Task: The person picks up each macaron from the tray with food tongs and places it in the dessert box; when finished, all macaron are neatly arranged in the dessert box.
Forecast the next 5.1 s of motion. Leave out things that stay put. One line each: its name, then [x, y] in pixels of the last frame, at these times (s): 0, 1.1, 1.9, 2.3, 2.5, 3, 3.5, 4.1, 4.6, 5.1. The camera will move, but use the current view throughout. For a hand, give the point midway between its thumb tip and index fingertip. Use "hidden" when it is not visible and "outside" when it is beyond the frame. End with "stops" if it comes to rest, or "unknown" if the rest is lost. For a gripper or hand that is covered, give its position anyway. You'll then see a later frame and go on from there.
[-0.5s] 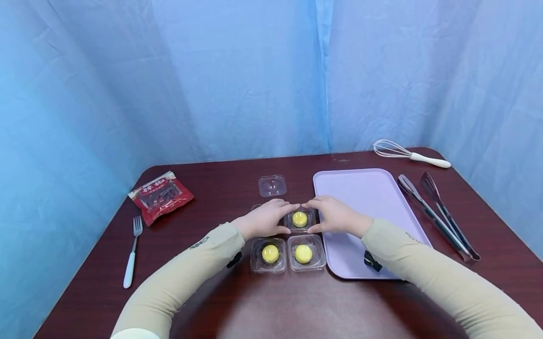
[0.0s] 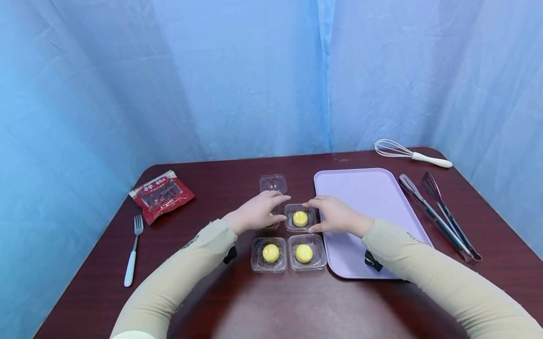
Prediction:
clear plastic dessert box lid: [273, 185] [273, 185] [273, 185] [273, 185] [274, 184] [271, 183] [266, 186] [263, 180] [266, 184] [268, 196]
left hand: [292, 207] [276, 191] [277, 190] [278, 193] [278, 194] [276, 192] [270, 186] [259, 176] [259, 179] [260, 191]
right hand: [311, 217] [310, 217] [310, 217] [310, 217] [310, 217] [310, 217] [310, 217] [308, 214] [299, 201] [282, 197]

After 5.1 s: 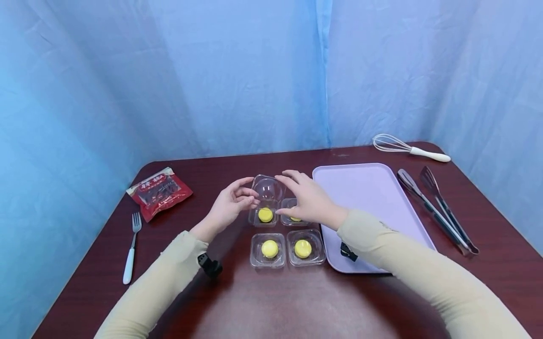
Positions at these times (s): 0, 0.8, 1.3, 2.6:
clear plastic dessert box lid: [266, 192] [268, 206] [265, 210] [264, 210]
left hand: [259, 187] [259, 201] [263, 207] [264, 209]
right hand: [281, 194] [278, 207] [274, 211] [273, 212]

